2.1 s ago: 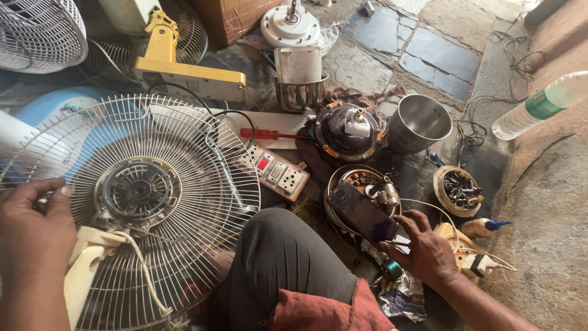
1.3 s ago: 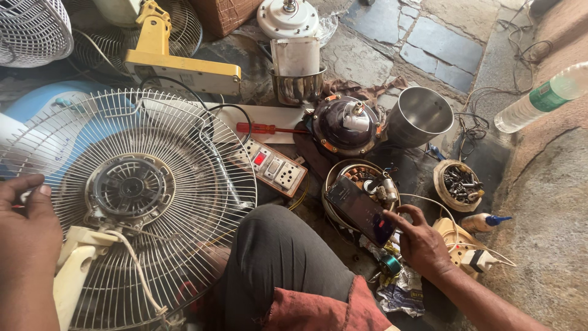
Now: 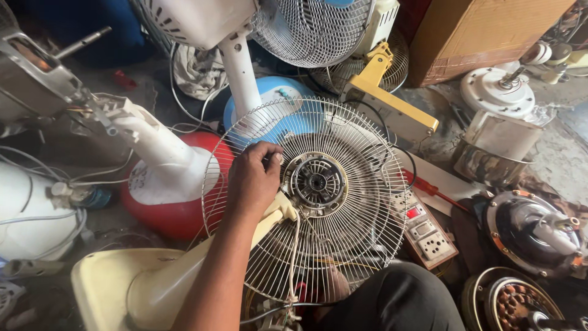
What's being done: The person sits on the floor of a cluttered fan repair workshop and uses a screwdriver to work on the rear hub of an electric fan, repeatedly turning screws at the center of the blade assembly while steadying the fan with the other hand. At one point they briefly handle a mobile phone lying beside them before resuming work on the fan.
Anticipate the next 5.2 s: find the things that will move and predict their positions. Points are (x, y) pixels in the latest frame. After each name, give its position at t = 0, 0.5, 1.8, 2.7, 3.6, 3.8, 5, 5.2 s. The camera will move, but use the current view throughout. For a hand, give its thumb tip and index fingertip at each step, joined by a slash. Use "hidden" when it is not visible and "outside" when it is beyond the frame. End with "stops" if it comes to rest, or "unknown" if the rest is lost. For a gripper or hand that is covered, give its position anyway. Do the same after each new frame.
yellow-handled screwdriver: hidden hidden (350, 176) (340, 174) (288, 158) (289, 160) (368, 199) (370, 182)
left hand: (279, 153)/(277, 150) (277, 165)/(281, 164) (270, 164)/(281, 170) (278, 161)/(286, 167) (272, 156)/(279, 154) (262, 151)/(264, 154) (254, 143)/(255, 147) (253, 147)/(257, 149)
right hand: (501, 300)/(526, 278) (510, 278)/(510, 258) (358, 179)/(352, 169) (330, 173)/(347, 172) (287, 163)/(274, 137) (283, 170)/(266, 150) (373, 223)/(362, 211) (379, 193)/(380, 178)

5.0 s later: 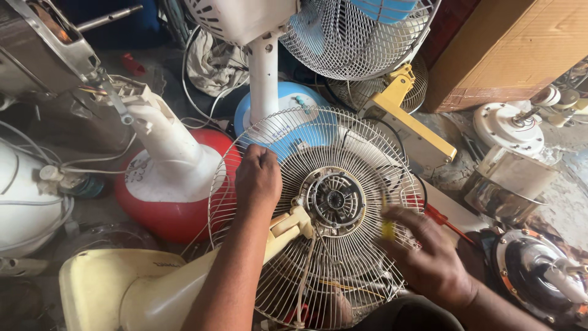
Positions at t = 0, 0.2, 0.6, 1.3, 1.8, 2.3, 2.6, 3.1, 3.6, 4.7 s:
yellow-handled screwdriver: (387, 223) (389, 206) (351, 219) (332, 231) (329, 230) (369, 229) (383, 188) (405, 181) (399, 186) (391, 204)
left hand: (268, 149)/(267, 153) (267, 152)/(269, 154) (267, 155)/(273, 158) (268, 155)/(276, 159) (268, 156)/(277, 159) (270, 156)/(279, 159) (270, 154)/(278, 159) stops
right hand: (389, 248)/(381, 235) (397, 217)/(401, 202) (357, 237)/(357, 230) (331, 257)/(315, 239) (326, 253)/(315, 241) (358, 229)/(360, 222) (377, 211)/(376, 193) (393, 196)/(391, 182) (389, 193)/(392, 178) (398, 192)/(388, 202)

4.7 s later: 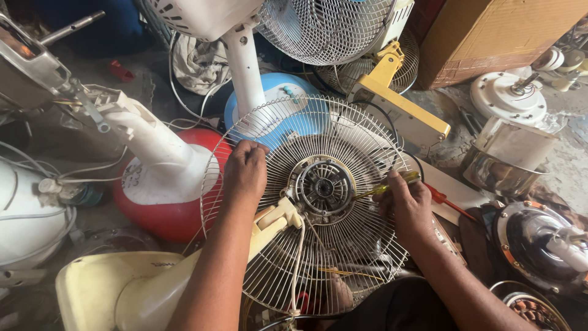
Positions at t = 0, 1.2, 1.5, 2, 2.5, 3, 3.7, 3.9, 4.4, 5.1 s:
yellow-handled screwdriver: (386, 187) (376, 195) (375, 195) (378, 200) (347, 217) (348, 213) (348, 213) (345, 219) (343, 221) (428, 283)
left hand: (257, 152)/(264, 151) (258, 152)/(266, 152) (258, 152)/(267, 151) (258, 151)/(267, 152) (256, 152)/(266, 153) (257, 154)/(266, 154) (252, 153)/(263, 156) (251, 154)/(263, 155) (249, 153)/(261, 153) (244, 136)/(253, 127)
right hand: (391, 174)/(383, 185) (381, 178)/(376, 195) (378, 180)/(373, 195) (378, 184)/(374, 198) (341, 217)/(340, 216) (348, 212)/(344, 215) (349, 207)/(347, 216) (346, 211)/(346, 221) (342, 208)/(341, 218) (454, 282)/(458, 291)

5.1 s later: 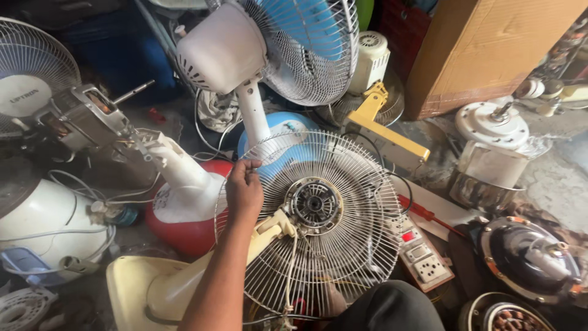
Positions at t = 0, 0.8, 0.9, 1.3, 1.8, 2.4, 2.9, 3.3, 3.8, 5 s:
black smartphone in orange case: hidden outside outside outside (444, 313) outside outside (399, 322) stops
yellow-handled screwdriver: (417, 293) outside outside hidden hidden hidden hidden hidden (364, 198) (358, 178)
small white felt ring: hidden hidden hidden hidden hidden hidden outside (302, 295) (304, 189) (314, 207)
left hand: (253, 166)/(260, 158) (363, 326)/(378, 313) (379, 326)/(396, 320) outside (338, 306)/(349, 310) outside outside (301, 294)/(310, 286) (308, 192)/(308, 179) (310, 208)/(312, 200)
right hand: (445, 295)/(452, 305) outside outside outside/(450, 330) (525, 291)/(474, 275) (487, 309)/(410, 317) outside (506, 228)/(500, 230) (366, 167)/(352, 166) (364, 169)/(366, 156)

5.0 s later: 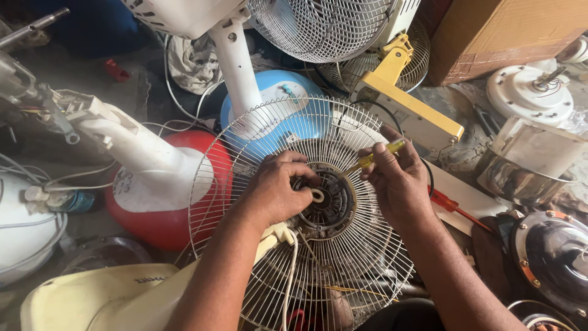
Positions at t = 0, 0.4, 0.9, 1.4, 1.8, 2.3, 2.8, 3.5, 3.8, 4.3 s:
yellow-handled screwdriver: (372, 158) (363, 167) (357, 169) (355, 166) (355, 165) (359, 162) (354, 163) outside outside outside
left hand: (310, 195)/(313, 184) (313, 200)/(315, 188) (307, 200)/(311, 185) (313, 200)/(316, 187) (311, 200)/(313, 188) (309, 195)/(315, 179) (304, 197)/(312, 188) (301, 181)/(307, 178) (297, 176)/(301, 175) (300, 176)/(301, 175)
right hand: (382, 148)/(383, 130) (369, 153)/(363, 143) (358, 158)/(358, 148) (344, 160)/(352, 160) (342, 163)/(352, 160) (343, 168)/(350, 158) (341, 170)/(344, 161) outside outside outside

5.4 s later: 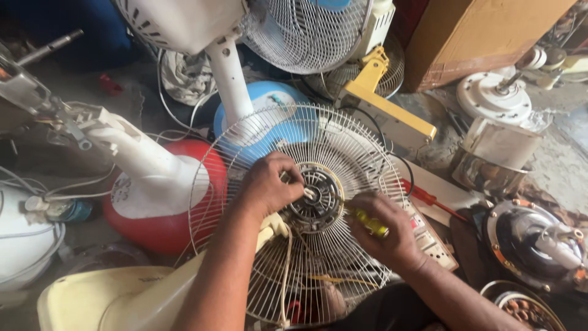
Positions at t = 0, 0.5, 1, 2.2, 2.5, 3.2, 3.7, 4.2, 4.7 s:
yellow-handled screwdriver: (365, 219) (346, 227) (335, 230) (331, 233) (345, 227) (349, 225) (349, 224) (338, 234) (350, 226)
left hand: (298, 186)/(296, 183) (303, 195)/(302, 192) (305, 199)/(305, 193) (306, 201)/(305, 194) (303, 198)/(301, 192) (303, 199)/(306, 192) (303, 203)/(304, 196) (302, 205)/(305, 198) (307, 201)/(306, 194)
right hand: (348, 219)/(349, 203) (333, 229)/(331, 213) (334, 239)/(324, 223) (327, 235)/(321, 223) (335, 229)/(329, 218) (338, 227)/(337, 214) (339, 227)/(337, 215) (333, 235)/(330, 224) (340, 228)/(338, 216)

